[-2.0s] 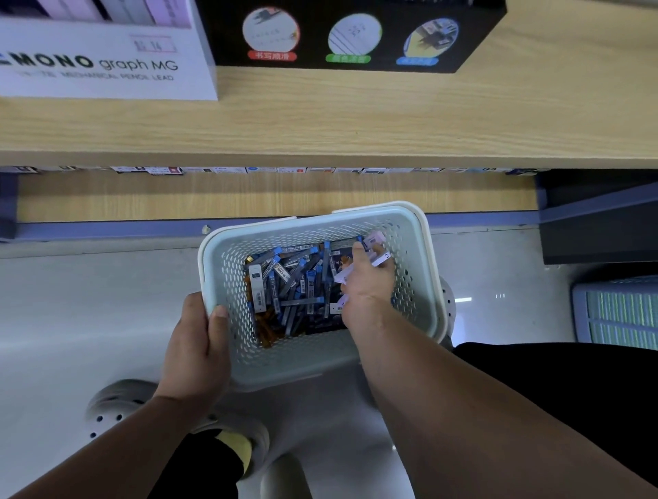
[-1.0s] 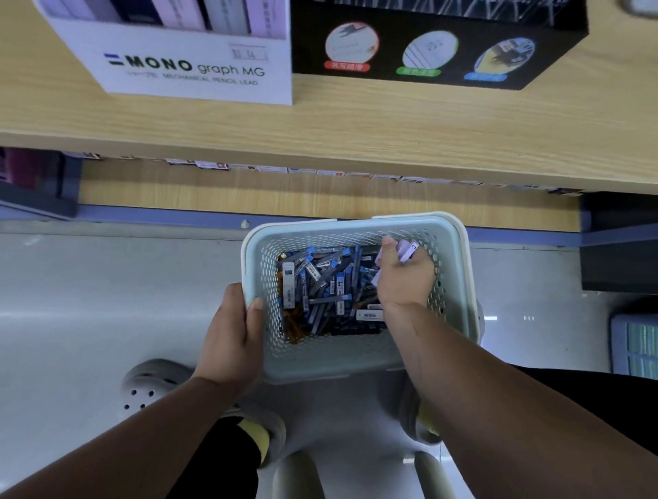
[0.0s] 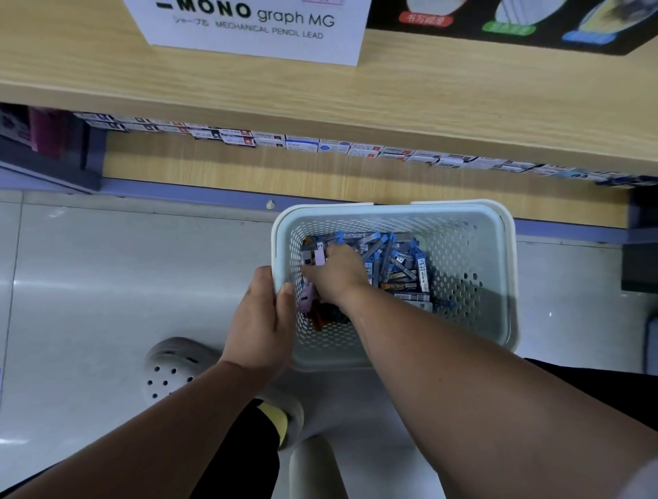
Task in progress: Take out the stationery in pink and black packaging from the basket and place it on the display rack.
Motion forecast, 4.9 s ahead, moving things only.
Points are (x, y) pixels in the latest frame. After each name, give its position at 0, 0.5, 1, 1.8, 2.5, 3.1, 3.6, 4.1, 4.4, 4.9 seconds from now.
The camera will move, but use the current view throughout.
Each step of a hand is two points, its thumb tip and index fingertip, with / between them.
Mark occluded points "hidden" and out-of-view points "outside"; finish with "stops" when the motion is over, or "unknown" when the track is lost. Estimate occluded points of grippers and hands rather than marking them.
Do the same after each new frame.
pink lead case: (306, 295) (440, 308) (542, 330) (532, 335) hidden hidden hidden hidden hidden outside
grey-white lead case: (307, 261) (422, 277) (527, 291) (518, 305) hidden hidden hidden hidden hidden hidden
grey-white lead case: (416, 307) (416, 307) (425, 312) (441, 281) hidden hidden hidden hidden hidden hidden
lavender lead case: (320, 255) (453, 258) (557, 290) (551, 296) hidden hidden hidden hidden hidden outside
lavender lead case: (321, 255) (456, 258) (561, 291) (555, 297) hidden hidden hidden hidden hidden outside
purple lead case: (318, 255) (448, 256) (551, 287) (546, 294) hidden hidden hidden hidden hidden outside
left hand: (289, 285)/(285, 289) (306, 275)/(280, 246) (403, 305)/(407, 290) (430, 289)/(422, 284) unknown
right hand: (305, 267)/(316, 274) (419, 264)/(436, 275) (520, 292)/(519, 299) (512, 292)/(512, 298) unknown

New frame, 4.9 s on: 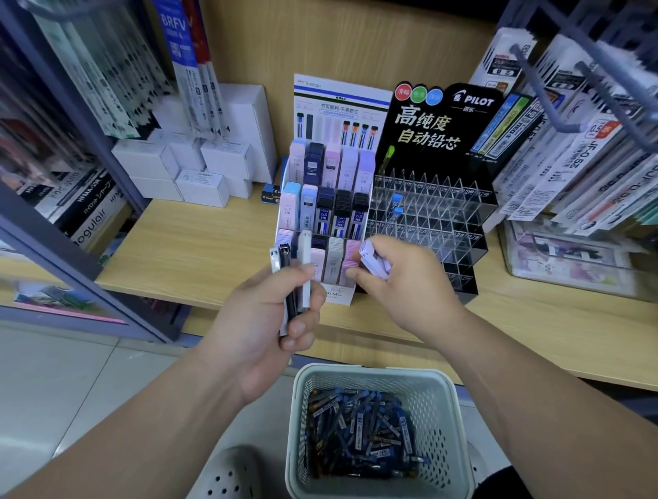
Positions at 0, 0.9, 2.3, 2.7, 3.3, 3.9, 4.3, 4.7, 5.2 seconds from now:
grey-white lead case: (304, 270) (337, 252) (331, 260) (336, 255) stops
grey-white lead case: (279, 288) (284, 291) (291, 287) (322, 277) (340, 250) (332, 262) (331, 262) (330, 265) (333, 260)
black lead case: (289, 283) (291, 283) (276, 262) (300, 271) (271, 280) (282, 275) (278, 274) (285, 275) (346, 254)
lavender lead case: (374, 260) (388, 226) (362, 226) (367, 280) (378, 235) (353, 250) (350, 247) (343, 255) (397, 248)
lavender lead case: (377, 260) (391, 226) (365, 226) (370, 280) (381, 235) (355, 249) (352, 247) (345, 255) (401, 248)
purple lead case: (370, 262) (383, 239) (357, 231) (364, 284) (373, 238) (351, 252) (348, 249) (341, 257) (393, 251)
left hand: (316, 272)/(308, 280) (321, 268)/(322, 270) (302, 263)/(305, 267) (344, 285)/(334, 283) (263, 240)/(283, 269) (279, 254)/(286, 267) (276, 253)/(282, 263) (285, 253)/(294, 262) (327, 249)/(345, 259)
right hand: (349, 268)/(376, 275) (356, 228)/(354, 224) (331, 232)/(336, 235) (322, 257)/(327, 273) (358, 237)/(350, 234) (347, 256)/(359, 264) (347, 252)/(355, 262) (340, 260)/(352, 270) (358, 228)/(363, 240)

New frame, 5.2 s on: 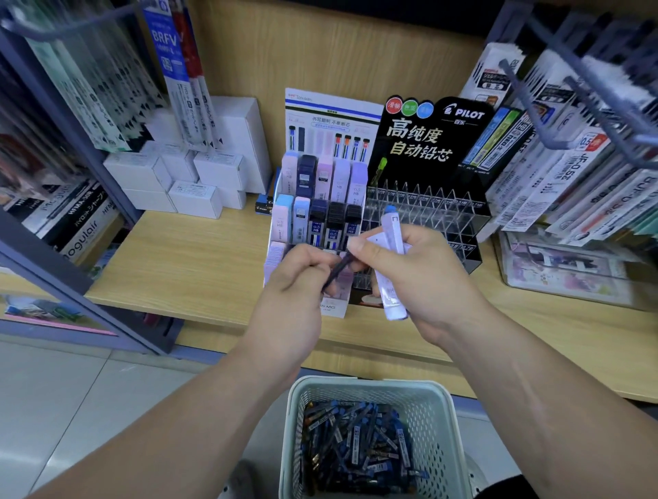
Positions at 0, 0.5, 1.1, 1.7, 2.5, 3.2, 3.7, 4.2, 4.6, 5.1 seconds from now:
black lead case: (337, 269) (378, 244) (354, 223) (350, 227) stops
lavender lead case: (389, 262) (432, 241) (391, 202) (394, 207) (339, 246) (362, 201) (340, 173) (339, 179) stops
lavender lead case: (393, 262) (438, 238) (393, 202) (398, 207) (406, 237) (418, 164) (371, 139) (361, 154) (361, 156) (386, 215)
purple lead case: (385, 265) (427, 251) (386, 205) (391, 221) (414, 252) (425, 175) (381, 146) (369, 159) (372, 163) (401, 172)
left hand: (318, 263)/(336, 273) (321, 246)/(318, 238) (293, 267)/(277, 232) (283, 237)/(269, 218) (327, 232)/(335, 237) (309, 215)/(291, 205) (305, 234)/(296, 189) (303, 230)/(289, 196) (288, 215)/(271, 181) (370, 245)/(377, 252)
right hand: (349, 242)/(354, 254) (395, 222)/(401, 217) (367, 205)/(376, 208) (360, 200)/(364, 206) (358, 258)/(375, 257) (373, 175)/(375, 171) (348, 144)/(349, 144) (343, 159)/(360, 167) (341, 160)/(360, 182) (370, 177)/(343, 206)

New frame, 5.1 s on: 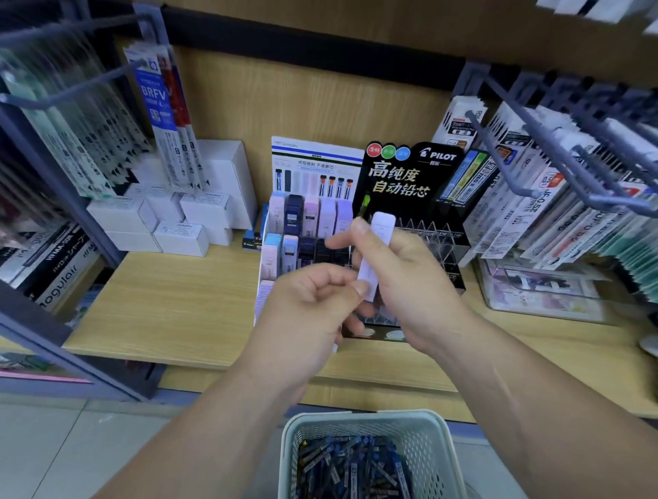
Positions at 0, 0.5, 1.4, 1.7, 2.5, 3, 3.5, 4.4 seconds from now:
lavender lead case: (374, 255) (357, 249) (325, 214) (327, 214) (327, 214) (327, 214) (327, 214) hidden
purple lead case: (385, 212) (420, 223) (388, 196) (379, 188) (344, 307) (350, 212) (344, 221) hidden
left hand: (361, 283)/(368, 290) (332, 268)/(325, 260) (301, 276)/(294, 258) (281, 252)/(264, 229) (342, 274)/(338, 275) (289, 290)/(287, 255) (287, 292)/(293, 263) outside/(256, 489)
right hand: (357, 220)/(332, 246) (368, 218)/(369, 208) (321, 209)/(324, 203) (348, 175)/(335, 174) (337, 305)/(328, 262) (349, 212)/(353, 188) (347, 224)/(343, 206) (367, 467)/(383, 471)

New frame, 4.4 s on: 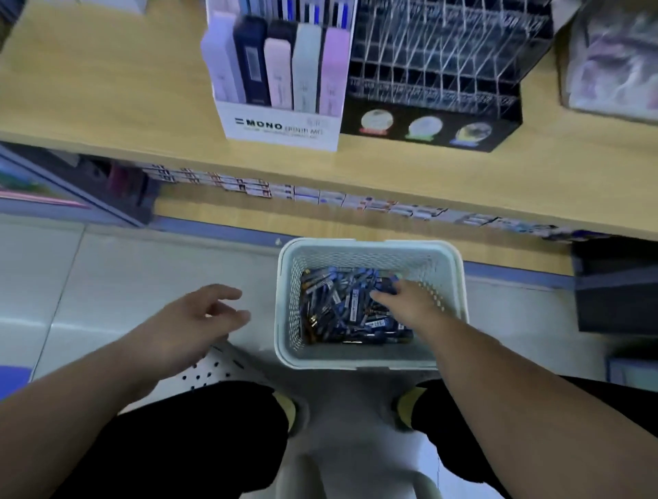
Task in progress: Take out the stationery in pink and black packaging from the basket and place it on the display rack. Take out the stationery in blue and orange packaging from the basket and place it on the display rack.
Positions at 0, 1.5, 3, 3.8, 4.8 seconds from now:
bunch of blue and orange lead tubes: (360, 303) (338, 300) (338, 300) (356, 292) (383, 278)
left hand: (249, 311)/(248, 296) (286, 291)/(283, 305) (287, 292)/(283, 305) (317, 291)/(315, 277) (342, 261)/(339, 269)
right hand: (369, 292)/(385, 297) (300, 296)/(351, 288) (331, 287)/(341, 295) (341, 276)/(348, 279) (369, 261)/(365, 265)

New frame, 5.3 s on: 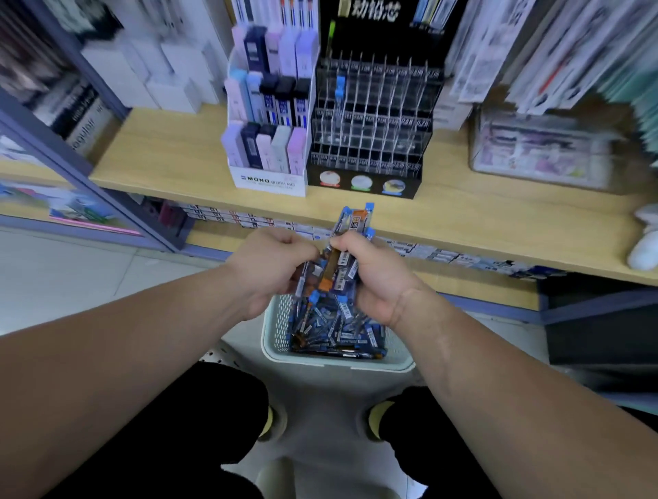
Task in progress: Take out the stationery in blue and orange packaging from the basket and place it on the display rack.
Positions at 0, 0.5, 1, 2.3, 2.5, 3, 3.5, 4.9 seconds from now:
bunch of blue and orange lead tubes: (343, 255) (376, 222) (398, 201) (376, 183) (384, 177) (399, 159) (390, 165) (384, 165)
blue-capped lead tube: (305, 276) (334, 225) (342, 206) (322, 189) (327, 152) (335, 76) (336, 82) (339, 84)
blue-capped lead tube: hidden hidden hidden (307, 179) (309, 137) (305, 51) (312, 58) (309, 81)
left hand: (314, 255)/(317, 257) (333, 227)/(334, 228) (319, 202)/(324, 199) (321, 175)/(333, 155) (323, 134)/(329, 112) (333, 50)/(332, 54) (333, 66)/(331, 59) (313, 60)/(309, 79)
right hand: (327, 242)/(325, 247) (354, 200)/(351, 204) (378, 182)/(376, 184) (355, 172)/(355, 175) (363, 167)/(364, 165) (381, 145)/(383, 142) (372, 153)/(370, 151) (362, 157)/(366, 157)

